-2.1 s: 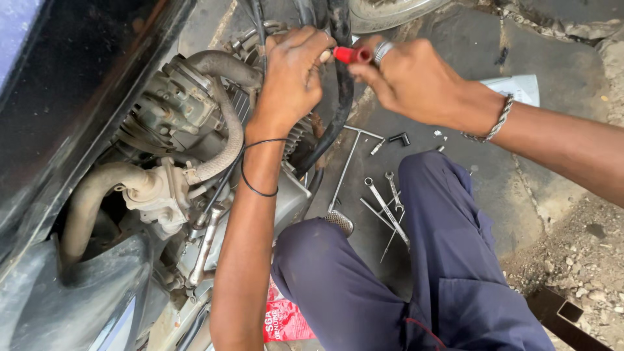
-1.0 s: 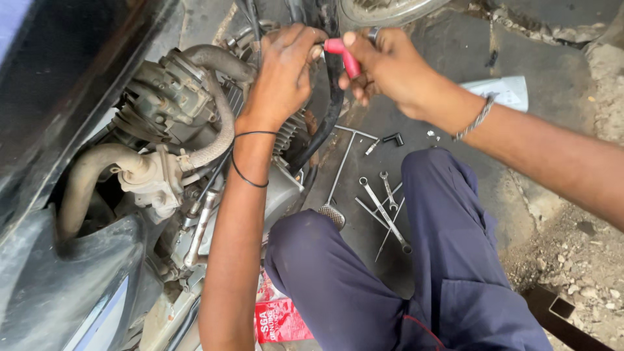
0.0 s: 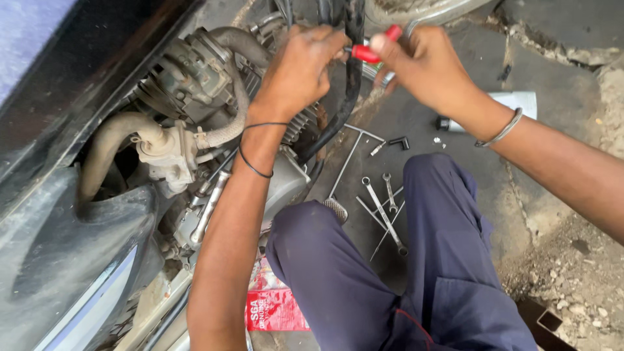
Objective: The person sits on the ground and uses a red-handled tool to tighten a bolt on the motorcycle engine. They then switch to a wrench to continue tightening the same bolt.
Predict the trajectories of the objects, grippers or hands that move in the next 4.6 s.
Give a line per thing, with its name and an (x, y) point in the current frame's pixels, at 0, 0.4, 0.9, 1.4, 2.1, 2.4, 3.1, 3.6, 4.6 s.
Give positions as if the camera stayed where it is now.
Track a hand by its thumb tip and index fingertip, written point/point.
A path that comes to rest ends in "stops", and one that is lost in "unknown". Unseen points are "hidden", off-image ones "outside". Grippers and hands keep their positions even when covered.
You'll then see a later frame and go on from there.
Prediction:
red spark plug cap: (373, 51) (362, 45) (369, 57) (372, 53) (360, 61) (365, 54) (364, 43) (362, 51) (360, 39)
black ignition cable: (347, 50) (342, 43) (345, 46) (346, 48) (340, 49) (343, 44) (343, 40) (340, 42) (340, 37)
right hand: (379, 41)/(376, 50) (358, 63)/(376, 64) (381, 87)/(385, 37) (387, 47)/(381, 47) (352, 54)/(350, 68) (375, 77)/(382, 52) (385, 47)/(372, 21) (362, 31)/(355, 69) (380, 43)/(373, 13)

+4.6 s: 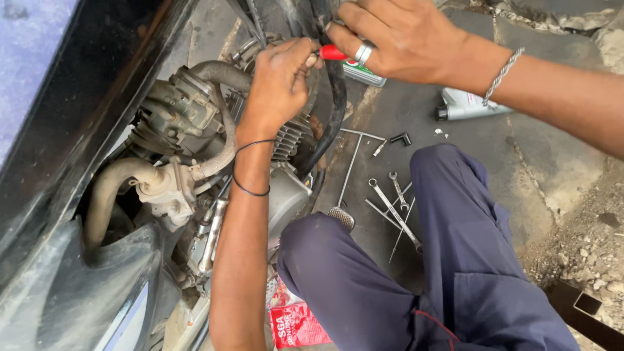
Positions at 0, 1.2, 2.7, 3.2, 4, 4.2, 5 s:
red spark plug cap: (333, 53) (335, 48) (337, 45) (325, 48) (332, 47) (341, 55) (342, 42)
left hand: (302, 66)/(314, 58) (302, 65)/(312, 55) (302, 65)/(313, 55) (304, 61)/(312, 50) (310, 54)/(311, 53) (301, 65)/(310, 56) (308, 58)/(311, 54)
right hand: (354, 52)/(341, 27) (354, 65)/(341, 15) (340, 57)/(357, 32) (369, 56)/(341, 38) (349, 45)/(337, 28) (338, 72)/(328, 57) (333, 40)/(339, 49)

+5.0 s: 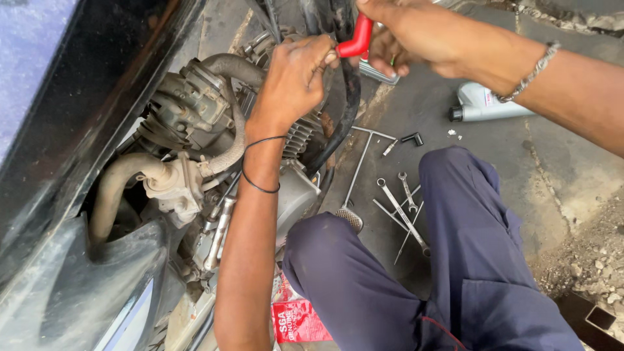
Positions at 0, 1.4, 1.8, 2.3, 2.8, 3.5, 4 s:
red spark plug cap: (359, 42) (355, 59) (358, 48) (359, 52) (357, 47) (357, 44) (369, 38)
left hand: (323, 57)/(326, 54) (317, 72)/(328, 64) (333, 54)/(329, 62) (320, 62)/(325, 59) (325, 60)/(327, 58) (316, 60)/(335, 42) (317, 60)/(331, 48)
right hand: (350, 40)/(355, 49) (362, 60)/(368, 47) (378, 61)/(370, 28) (356, 61)/(352, 51) (353, 32)/(376, 69) (369, 50)/(375, 30) (373, 48)/(369, 25)

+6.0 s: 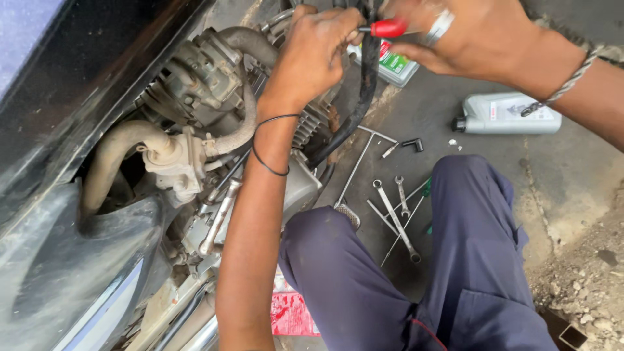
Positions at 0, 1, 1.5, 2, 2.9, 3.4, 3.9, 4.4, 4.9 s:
red spark plug cap: (388, 28) (374, 38) (372, 68) (371, 92) (347, 101) (369, 95) (377, 95) (382, 92) (382, 96)
spark plug: (390, 150) (390, 150) (390, 150) (390, 150) (411, 121) (404, 120) (400, 119) (396, 110) (381, 121)
black ignition cable: (364, 29) (355, 33) hidden hidden (324, 61) (339, 57) (338, 55) (341, 60) hidden
right hand: (405, 43)/(393, 22) (379, 21)/(381, 59) (440, 105)/(421, 120) (437, 167)/(429, 161) (403, 114)/(405, 112) (404, 112)/(408, 93) (402, 118)/(401, 94) (394, 106)/(402, 107) (389, 102)/(399, 118)

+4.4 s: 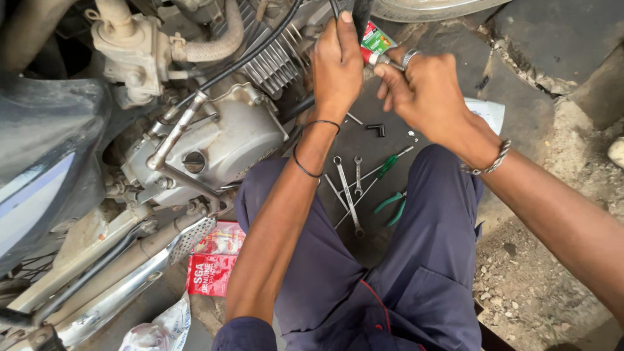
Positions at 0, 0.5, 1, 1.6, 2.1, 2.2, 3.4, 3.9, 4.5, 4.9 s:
red spark plug cap: (366, 55) (369, 58) (359, 53) (337, 35) (334, 41) (326, 43) stops
spark plug: (382, 60) (370, 67) (359, 85) (334, 74) (317, 66) (312, 66) stops
metal kick-start lever: (155, 163) (155, 163) (155, 163) (155, 163) (155, 163) (155, 163) (155, 163) (155, 163) (147, 279) (173, 271)
left hand: (345, 17)/(351, 36) (347, 19)/(352, 28) (347, 14)/(371, 39) (296, 52)/(307, 27) (284, 47)/(296, 28) (277, 51)/(290, 36) (266, 103)/(281, 88) (222, 301)/(187, 274) (128, 317)/(131, 349) (151, 311)/(159, 328)
right hand: (376, 68)/(382, 73) (372, 64)/(378, 84) (361, 69)/(355, 82) (318, 46)/(334, 47) (323, 56)/(326, 59) (321, 58)/(323, 59) (355, 71)/(349, 74) (526, 93)/(512, 96) (491, 148)/(493, 149) (490, 142)/(494, 151)

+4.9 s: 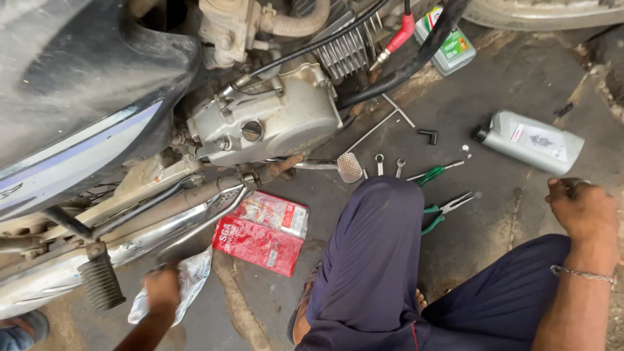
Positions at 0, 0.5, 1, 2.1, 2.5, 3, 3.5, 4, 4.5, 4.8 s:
metal kick-start lever: (202, 228) (274, 206) (226, 228) (248, 222) (275, 206) (208, 238) (299, 198) (173, 234) (180, 220) (185, 233)
left hand: (176, 258)/(180, 275) (304, 204)/(303, 216) (229, 235)/(232, 242) (261, 234)/(253, 230) (313, 217)/(310, 214) (187, 252)/(185, 258) (366, 196)/(368, 206) (142, 273)/(140, 257) (152, 267)/(137, 233) (184, 274)/(161, 242)
right hand: (552, 180)/(554, 190) (549, 179)/(551, 185) (579, 185)/(572, 190) (556, 196)/(556, 200) (548, 193)/(548, 196) (548, 204)/(551, 209) (502, 185)/(506, 186) (466, 166)/(469, 166) (444, 113)/(433, 118) (433, 126)/(425, 131)

